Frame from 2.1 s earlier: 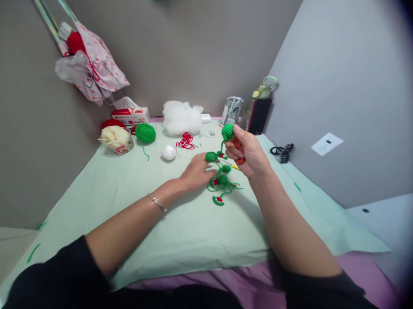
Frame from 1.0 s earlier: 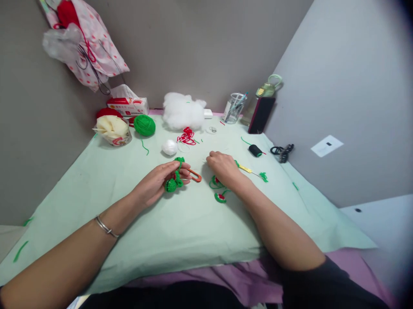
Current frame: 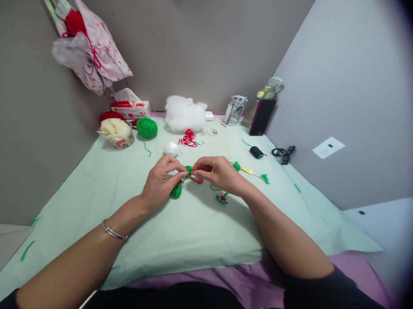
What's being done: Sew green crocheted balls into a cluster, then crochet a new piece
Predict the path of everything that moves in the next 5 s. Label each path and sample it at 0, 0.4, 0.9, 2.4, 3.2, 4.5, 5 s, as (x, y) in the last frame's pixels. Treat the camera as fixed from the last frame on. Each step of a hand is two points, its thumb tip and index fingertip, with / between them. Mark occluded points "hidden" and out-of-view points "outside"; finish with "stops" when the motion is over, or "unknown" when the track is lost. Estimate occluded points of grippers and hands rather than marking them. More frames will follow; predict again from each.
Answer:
green crocheted ball with yarn tail: (227, 179) (227, 179) (223, 178) (197, 168) (201, 174) (194, 176) (191, 175)
metal yarn needle: (188, 174) (176, 153) (178, 153) (195, 164) (194, 172) (192, 160) hidden
left hand: (188, 172)/(189, 175) (175, 158)/(173, 161) (178, 159)/(177, 162) (191, 170)/(190, 177) (193, 171)/(193, 174) (185, 173)/(192, 164) (187, 175)/(194, 163)
right hand: (193, 174)/(193, 177) (212, 150)/(212, 154) (223, 180)/(221, 176) (199, 159)/(200, 153) (197, 158)/(202, 163) (192, 161)/(193, 164) (186, 168)/(190, 174)

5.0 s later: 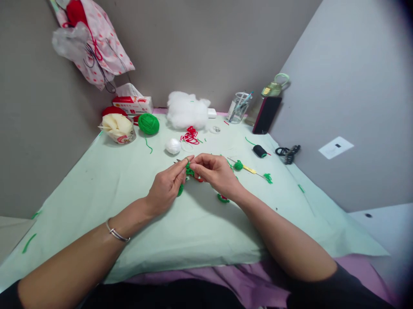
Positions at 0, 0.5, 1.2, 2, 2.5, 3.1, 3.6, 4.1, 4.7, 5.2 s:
metal yarn needle: hidden hidden hidden hidden hidden hidden hidden (185, 164) (193, 161) (209, 149)
left hand: (189, 172)/(195, 161) (187, 172)/(196, 159) (187, 174)/(194, 161) (182, 175)/(194, 161) (182, 172)/(194, 165) (187, 166)/(185, 166) (184, 167)/(182, 169) (183, 166)/(177, 168) (190, 169)/(193, 165) (188, 168)/(186, 169)
right hand: (188, 165)/(192, 171) (190, 166)/(190, 171) (191, 166)/(192, 170) (191, 168)/(194, 172) (189, 168)/(192, 173) (188, 170)/(189, 174) (190, 168)/(191, 172) (190, 165)/(191, 169) (192, 163)/(192, 165) (209, 147)/(211, 151)

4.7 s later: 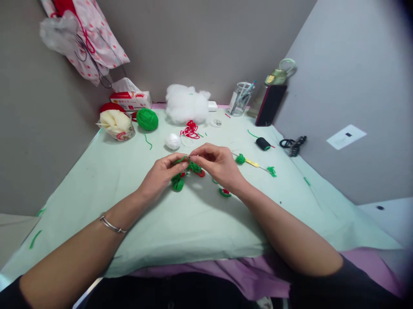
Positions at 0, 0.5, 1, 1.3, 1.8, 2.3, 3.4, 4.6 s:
cluster of green crocheted balls: (178, 181) (179, 178) (188, 174) (182, 170) (182, 172) (183, 171) (185, 172) (185, 178)
green crocheted ball with yarn tail: (196, 168) (198, 168) (199, 167) (195, 167) (195, 168) (195, 169) (196, 167) (194, 178)
metal yarn needle: (192, 155) (208, 142) (205, 141) (195, 155) (194, 156) (192, 156) hidden hidden
left hand: (189, 164)/(192, 159) (188, 163)/(185, 164) (189, 161)/(194, 161) (188, 160)/(192, 157) (189, 162)/(193, 157) (189, 163)/(194, 156) (189, 163)/(194, 157) (193, 171)/(186, 163)
right hand: (191, 157)/(191, 160) (207, 140)/(210, 144) (202, 145)/(205, 149) (194, 156)/(195, 154) (194, 153)/(198, 153) (194, 153)/(194, 154) (191, 159)/(189, 160) (191, 166)/(179, 167)

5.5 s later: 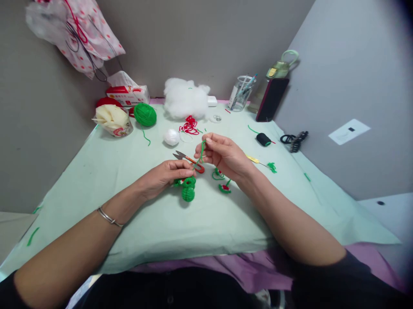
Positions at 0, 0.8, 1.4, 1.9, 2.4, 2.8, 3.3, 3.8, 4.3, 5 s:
cluster of green crocheted balls: (186, 186) (191, 172) (186, 171) (183, 175) (181, 164) (179, 166) (179, 165) (186, 168) (188, 167) (186, 177)
green crocheted ball with yarn tail: (188, 193) (202, 172) (197, 174) (181, 163) (173, 149) (175, 149) (177, 149) (181, 150) (182, 151) (189, 160)
metal yarn needle: (205, 133) (209, 130) (211, 125) (209, 130) (203, 132) (186, 155) (187, 155) (190, 154) (192, 157) (193, 152)
left hand: (197, 173)/(193, 177) (194, 178)/(195, 164) (198, 176)/(194, 173) (185, 160)/(192, 155) (183, 151)/(186, 148) (178, 143)/(184, 143) (178, 144)/(186, 146) (179, 149)/(183, 144) (184, 153)/(185, 144) (191, 157)/(197, 160)
right hand: (204, 139)/(206, 143) (210, 136)/(211, 133) (211, 132)/(212, 133) (209, 135)/(210, 137) (204, 139)/(206, 142) (193, 158)/(192, 160) (195, 158)/(193, 160) (195, 156)/(194, 157) (192, 157)/(193, 158) (190, 155)/(191, 155)

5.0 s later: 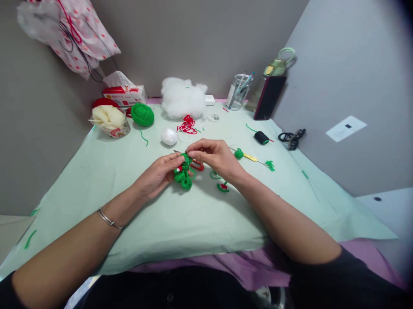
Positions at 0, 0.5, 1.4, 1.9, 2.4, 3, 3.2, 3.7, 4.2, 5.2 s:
cluster of green crocheted balls: (183, 177) (183, 183) (183, 190) (187, 174) (184, 168) (182, 168) (182, 169) (182, 171) (181, 172) (184, 184)
green crocheted ball with yarn tail: (186, 160) (189, 166) (192, 173) (182, 156) (175, 151) (175, 151) (175, 151) (177, 156) (178, 159) (189, 169)
metal yarn needle: (190, 152) (191, 148) (197, 138) (200, 132) (187, 157) (187, 155) (186, 156) (186, 159) hidden hidden
left hand: (188, 157)/(194, 160) (191, 161)/(197, 165) (198, 170)/(199, 174) (185, 157)/(188, 148) (179, 152)/(182, 143) (179, 150)/(182, 147) (179, 149)/(182, 147) (184, 159)/(181, 152) (188, 166)/(178, 157) (194, 169)/(198, 168)
right hand: (187, 155)/(188, 155) (188, 152)/(192, 158) (204, 136)/(211, 139) (201, 137)/(201, 141) (194, 158)/(190, 163) (193, 158)/(191, 164) (193, 159)/(191, 165) (189, 161)/(186, 166) (185, 162)/(187, 166) (185, 162)/(189, 164)

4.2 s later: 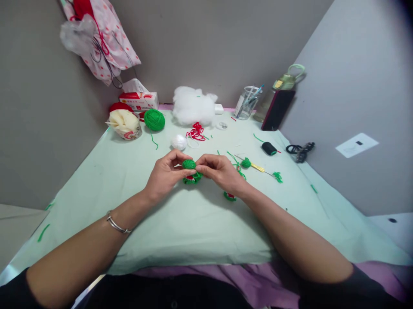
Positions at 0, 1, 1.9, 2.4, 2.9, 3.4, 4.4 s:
cluster of green crocheted balls: (192, 178) (194, 190) (193, 197) (190, 193) (189, 192) (188, 192) (189, 184)
green crocheted ball with yarn tail: (189, 165) (199, 175) (198, 179) (193, 175) (192, 176) (192, 176) (188, 162)
orange thread snips: (203, 169) (203, 169) (203, 169) (203, 169) (203, 169) (203, 169) (214, 166)
left hand: (198, 172)/(189, 163) (205, 176)/(207, 175) (201, 174)/(204, 179) (197, 170)/(199, 173) (198, 167)/(199, 177) (195, 168)/(197, 171) (189, 160)/(193, 152)
right hand: (196, 168)/(198, 172) (197, 168)/(199, 170) (213, 147)/(218, 149) (212, 149)/(212, 149) (202, 166)/(197, 171) (223, 149)/(221, 151) (228, 163)/(215, 163)

